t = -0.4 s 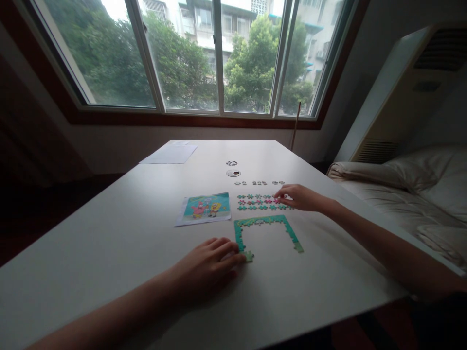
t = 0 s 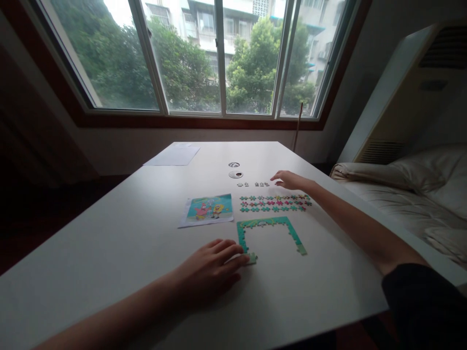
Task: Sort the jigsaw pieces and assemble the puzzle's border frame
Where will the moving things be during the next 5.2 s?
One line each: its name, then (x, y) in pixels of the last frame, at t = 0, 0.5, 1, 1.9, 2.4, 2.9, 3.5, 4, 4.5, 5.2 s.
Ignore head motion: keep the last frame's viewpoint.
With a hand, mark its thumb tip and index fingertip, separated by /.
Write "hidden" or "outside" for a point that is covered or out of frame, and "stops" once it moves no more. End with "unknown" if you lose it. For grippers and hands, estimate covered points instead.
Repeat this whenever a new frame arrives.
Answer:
green and yellow jigsaw edge piece: (267, 185) (267, 183) (269, 185) (258, 256) stops
right hand: (276, 184)/(270, 182) (268, 186)/(264, 184) (269, 187)/(268, 184) (260, 260)/(260, 254) (261, 258)/(260, 254) (262, 263)/(260, 257) (263, 264)/(261, 256) (264, 263)/(262, 262) (275, 250)/(269, 249) (301, 240)/(290, 226)

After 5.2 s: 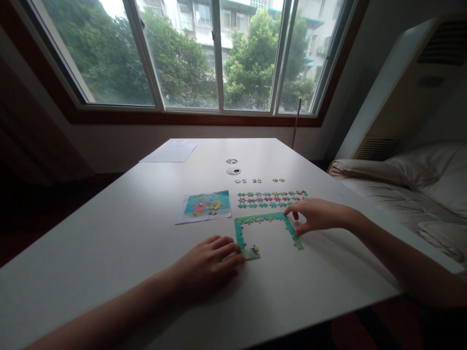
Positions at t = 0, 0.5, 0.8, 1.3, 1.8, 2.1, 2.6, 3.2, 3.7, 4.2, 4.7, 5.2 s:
yellow patterned jigsaw edge piece: (282, 180) (282, 180) (282, 180) (282, 180) (282, 180) (282, 180) (283, 179) (262, 228) (257, 250) stops
left hand: (235, 270)/(245, 264) (235, 270)/(244, 254) (234, 270)/(242, 255) (243, 278)/(253, 259) (243, 277)/(252, 264) (242, 277)/(255, 261) (239, 277)/(252, 260) (241, 275)/(255, 258) (240, 276)/(254, 260) stops
right hand: (298, 234)/(287, 220) (298, 243)/(284, 217) (295, 243)/(282, 217) (295, 244)/(282, 216) (296, 239)/(283, 214) (291, 189)/(286, 187) (284, 181)/(283, 180) (266, 229)/(263, 223) (260, 253)/(256, 250) (263, 251)/(258, 253) (262, 254)/(259, 254) (268, 247)/(260, 243)

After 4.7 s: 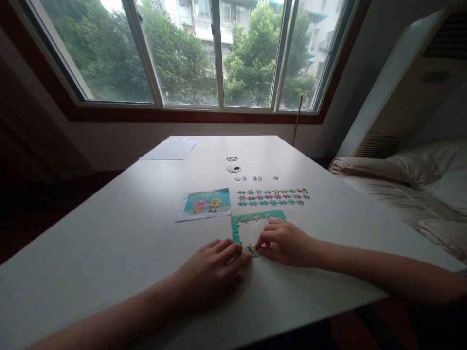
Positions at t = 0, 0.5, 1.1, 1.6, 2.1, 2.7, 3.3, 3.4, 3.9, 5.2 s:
blue-green jigsaw edge piece: (244, 179) (244, 179) (244, 179) (244, 179) (244, 179) (244, 179) (244, 179) (244, 179) (244, 179) (248, 192)
left hand: (240, 275)/(254, 258) (243, 274)/(253, 261) (258, 280)/(265, 270) (259, 280)/(266, 268) (259, 282)/(265, 268) (257, 281)/(263, 268) (258, 284)/(265, 270) (258, 284)/(264, 269) (258, 281)/(264, 269) (258, 286)/(263, 270)
right hand: (262, 252)/(259, 252) (268, 245)/(260, 241) (299, 243)/(278, 210) (297, 243)/(278, 211) (297, 244)/(278, 212) (278, 181)/(275, 179) (258, 180)/(255, 178) (260, 177)/(257, 177) (277, 172)/(274, 173) (249, 196)/(246, 192)

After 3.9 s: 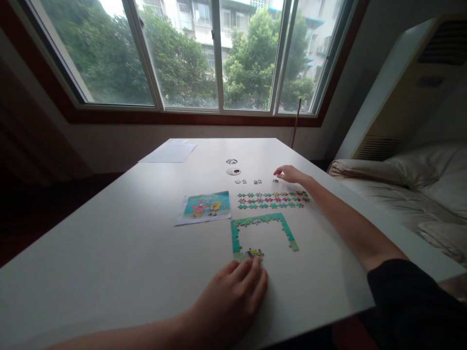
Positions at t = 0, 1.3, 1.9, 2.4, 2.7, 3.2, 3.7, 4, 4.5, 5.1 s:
blue-green jigsaw edge piece: (244, 182) (248, 197) (262, 251) stops
right hand: (277, 176)/(274, 176) (250, 200)/(247, 196) (267, 256)/(263, 252) (267, 254)/(264, 250) (267, 255)/(265, 251) (297, 246)/(280, 217) (297, 249)/(279, 216) (288, 222)/(279, 207) (280, 181)/(277, 178) (275, 185)/(277, 184)

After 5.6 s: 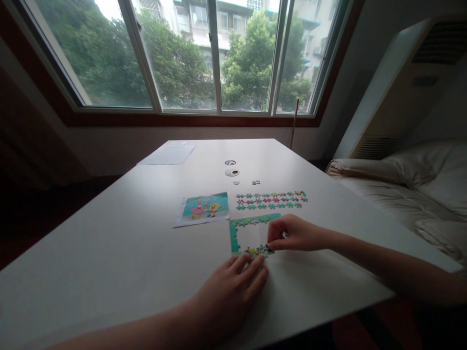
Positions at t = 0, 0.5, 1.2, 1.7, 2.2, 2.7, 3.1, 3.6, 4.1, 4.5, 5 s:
green jigsaw edge piece: (258, 182) (258, 182) (258, 182) (258, 182) (258, 182) (258, 182) (258, 182) (265, 184) (267, 185) (268, 194) (287, 243)
left hand: (257, 288)/(266, 272) (255, 288)/(266, 273) (256, 291)/(267, 273) (266, 289)/(273, 274) (275, 285)/(279, 270) (274, 289)/(278, 271) stops
right hand: (273, 250)/(273, 247) (271, 249)/(271, 248) (277, 230)/(276, 231) (296, 243)/(282, 219) (295, 246)/(280, 219) (274, 199)/(270, 194) (259, 183)/(256, 179) (265, 188)/(265, 185) (268, 187)/(266, 185) (269, 197)/(267, 196) (291, 243)/(287, 241)

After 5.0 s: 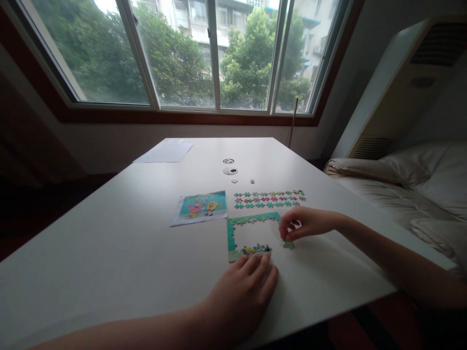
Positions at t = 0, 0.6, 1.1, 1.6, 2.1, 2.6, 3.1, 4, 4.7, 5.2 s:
green jigsaw edge piece: (285, 242) (288, 233) (288, 241) stops
dark green jigsaw edge piece: (252, 182) (252, 182) (252, 182) (252, 182) (252, 182) (252, 182) (257, 186) (274, 243) (274, 248) (273, 248)
left hand: (270, 291)/(277, 271) (274, 280)/(280, 265) (286, 278)/(289, 249) (290, 278)/(290, 249) (266, 275)/(275, 252) (264, 274)/(273, 254) (263, 274)/(273, 254) (257, 271)/(267, 261) stops
right hand: (289, 242)/(285, 241) (294, 235)/(288, 233) (294, 250)/(288, 238) (293, 249)/(287, 237) (286, 221)/(283, 219) (258, 185)/(254, 180) (258, 190)/(256, 185) (277, 245)/(275, 241) (274, 249)/(272, 246) (270, 228)/(269, 228)

